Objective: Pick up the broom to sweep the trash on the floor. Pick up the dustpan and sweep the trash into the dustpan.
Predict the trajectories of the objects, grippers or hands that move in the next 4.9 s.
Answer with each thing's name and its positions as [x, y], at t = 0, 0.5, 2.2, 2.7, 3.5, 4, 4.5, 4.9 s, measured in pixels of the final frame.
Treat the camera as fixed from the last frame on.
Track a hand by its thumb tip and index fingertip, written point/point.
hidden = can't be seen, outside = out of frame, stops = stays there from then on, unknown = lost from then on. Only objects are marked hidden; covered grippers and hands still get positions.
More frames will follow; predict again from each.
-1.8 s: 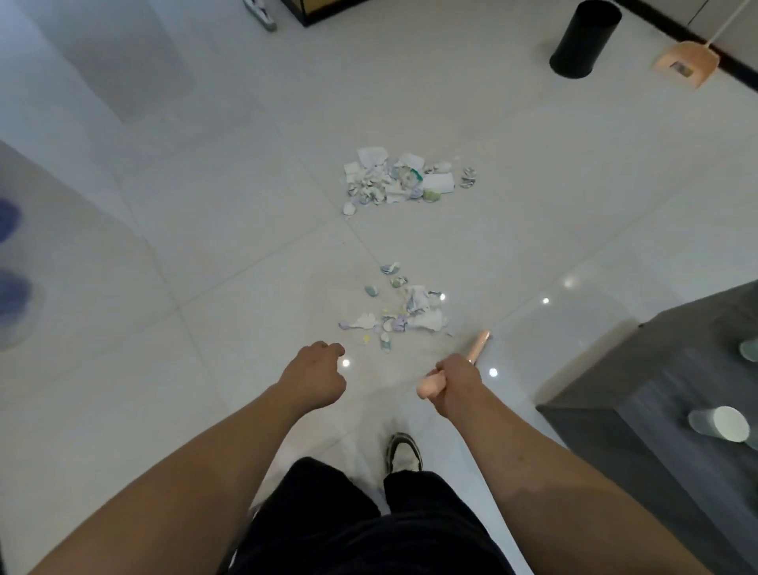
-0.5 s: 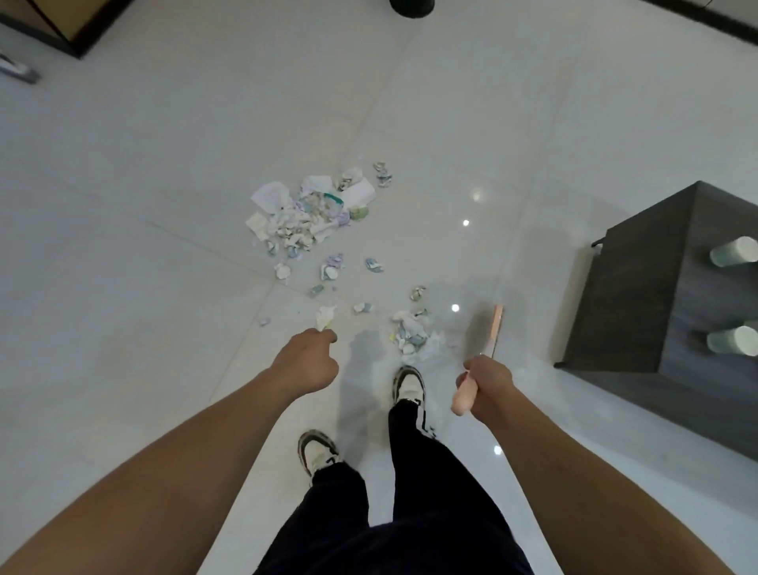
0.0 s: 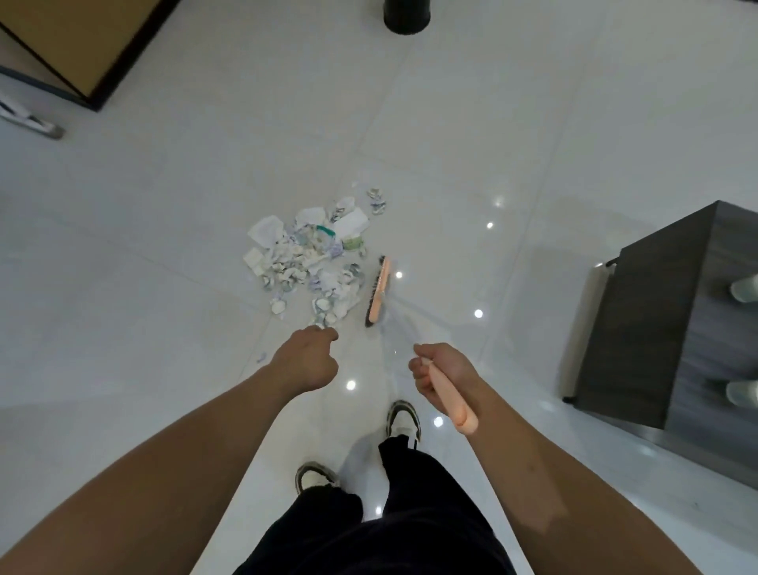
peach broom with white shaft: [403, 332] [457, 219] outside outside outside outside outside outside
peach long-handled dustpan: outside outside outside outside outside outside [521, 101] [443, 143]
left hand: [323, 358]/[332, 330] [379, 231]/[386, 211] outside outside outside outside outside outside
right hand: [414, 352]/[417, 355] [462, 243]/[465, 247] outside outside outside outside outside outside

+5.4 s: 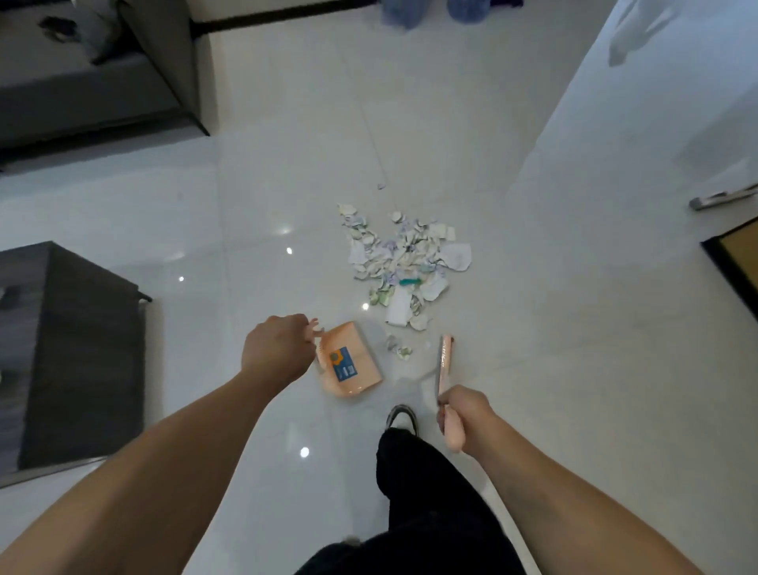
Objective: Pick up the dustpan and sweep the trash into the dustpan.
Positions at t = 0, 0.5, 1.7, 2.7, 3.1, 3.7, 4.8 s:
peach broom with white shaft: [447, 382] [361, 365] [319, 343] [461, 185] [419, 196] [333, 223] [383, 238]
peach long-handled dustpan: [345, 360] [344, 361] [320, 342] [336, 272] [335, 272] [330, 273] [349, 281]
pile of paper scraps: [403, 263] [403, 263] [403, 263] [403, 263] [392, 271] [353, 280] [369, 285]
left hand: [300, 335]/[298, 343] [294, 283]/[293, 285] [217, 274]/[212, 280] [284, 170]/[278, 176] [282, 156]/[277, 163] [251, 150]/[251, 158] [309, 168]/[308, 171]
right hand: [444, 405]/[440, 402] [374, 394]/[373, 397] [332, 367]/[334, 370] [461, 201]/[462, 201] [424, 220]/[427, 222] [334, 243]/[346, 241] [375, 263]/[377, 260]

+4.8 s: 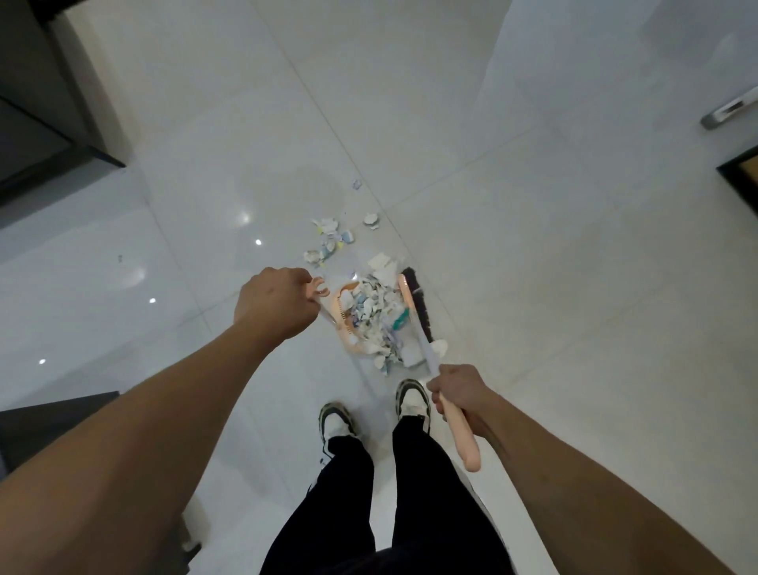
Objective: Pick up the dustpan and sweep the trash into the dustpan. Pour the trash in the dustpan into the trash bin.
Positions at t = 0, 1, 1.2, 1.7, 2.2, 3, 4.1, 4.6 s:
peach broom with white shaft: [428, 350] [335, 447] [346, 504] outside outside outside outside outside
peach long-handled dustpan: [356, 318] [259, 409] [270, 450] outside outside outside outside outside
pile of paper scraps: [379, 313] [361, 310] [388, 304] [482, 340] [487, 365] [579, 430] outside outside
left hand: [309, 293]/[308, 293] [218, 364]/[195, 363] [228, 395]/[207, 386] outside outside outside outside outside
right hand: [431, 393]/[429, 382] [339, 492]/[343, 485] [353, 555]/[356, 549] outside outside outside outside outside

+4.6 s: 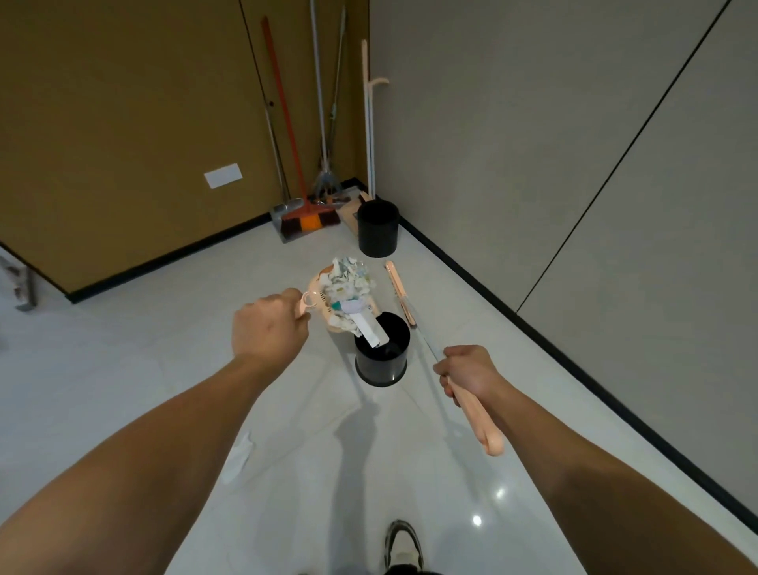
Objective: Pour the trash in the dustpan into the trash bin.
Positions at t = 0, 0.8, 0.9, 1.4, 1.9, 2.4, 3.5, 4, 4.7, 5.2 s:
peach broom with white shaft: [426, 346] [425, 371] [424, 373] [419, 369] [410, 358] [408, 370] [414, 383] [428, 385] [433, 384] [421, 376]
peach long-handled dustpan: [336, 300] [335, 316] [333, 317] [325, 306] [312, 295] [307, 320] [331, 320] [348, 310] [360, 306] [350, 297]
pile of paper scraps: [348, 296] [345, 316] [343, 317] [335, 306] [322, 295] [315, 324] [338, 334] [353, 340] [382, 338] [382, 338]
left hand: [304, 308]/[295, 309] [294, 326]/[288, 322] [293, 327]/[289, 322] [282, 315]/[277, 309] [266, 304]/[260, 302] [257, 321]/[254, 317] [289, 329]/[294, 331] [302, 320]/[310, 322] [302, 327]/[317, 327] [291, 322]/[308, 317]
right hand: [439, 374]/[451, 369] [434, 408]/[446, 401] [434, 411]/[445, 402] [430, 407]/[442, 399] [420, 394]/[429, 387] [418, 404]/[418, 403] [422, 419]/[422, 413] [436, 422]/[435, 416] [441, 420]/[442, 416] [429, 411]/[431, 410]

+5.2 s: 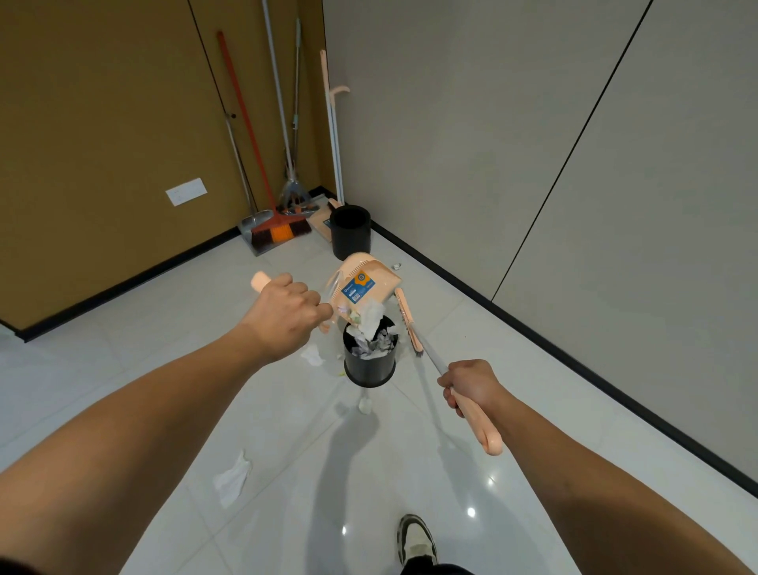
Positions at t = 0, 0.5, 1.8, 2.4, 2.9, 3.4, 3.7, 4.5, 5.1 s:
peach broom with white shaft: [432, 356] [406, 345] [411, 239] [389, 222] [397, 232] [394, 220] [386, 227] [333, 262] [363, 238]
peach long-handled dustpan: [359, 288] [326, 285] [320, 213] [309, 213] [293, 227] [289, 234] [286, 234] [255, 261] [268, 259]
left hand: [305, 317]/[320, 311] [270, 305]/[286, 305] [274, 202]/[271, 212] [259, 202]/[257, 214] [249, 228]/[244, 233] [240, 229]/[237, 237] [240, 226]/[237, 234] [211, 270]/[209, 276] [213, 264]/[214, 269]
right hand: [444, 388]/[446, 386] [417, 375]/[418, 374] [412, 254]/[411, 257] [395, 236]/[394, 234] [397, 246]/[396, 242] [396, 233]/[395, 234] [389, 240]/[391, 242] [349, 274]/[344, 273] [370, 249]/[370, 252]

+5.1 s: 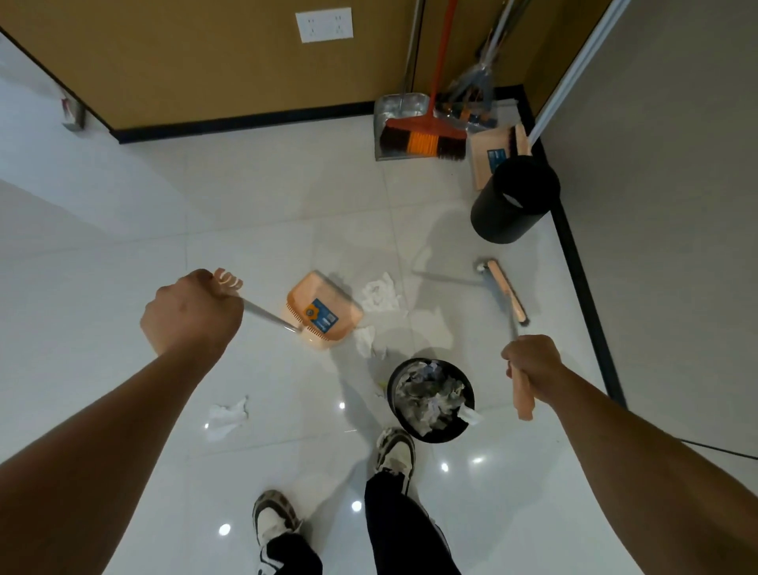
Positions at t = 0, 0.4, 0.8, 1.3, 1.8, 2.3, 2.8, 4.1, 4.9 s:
peach broom with white shaft: [513, 324] [445, 338] [373, 395] [345, 424] [440, 336] [363, 397] outside outside outside
peach long-handled dustpan: [321, 309] [315, 309] [247, 361] [165, 406] [274, 308] [215, 349] [74, 560] outside outside
left hand: [219, 292]/[214, 306] [215, 289]/[211, 304] [125, 361]/[111, 376] [47, 391]/[37, 406] [152, 337]/[137, 357] [78, 385]/[64, 406] outside outside outside
right hand: [510, 358]/[507, 355] [448, 379]/[446, 370] [384, 448]/[391, 428] [358, 481]/[359, 466] [440, 372]/[441, 371] [384, 439]/[384, 423] outside outside outside

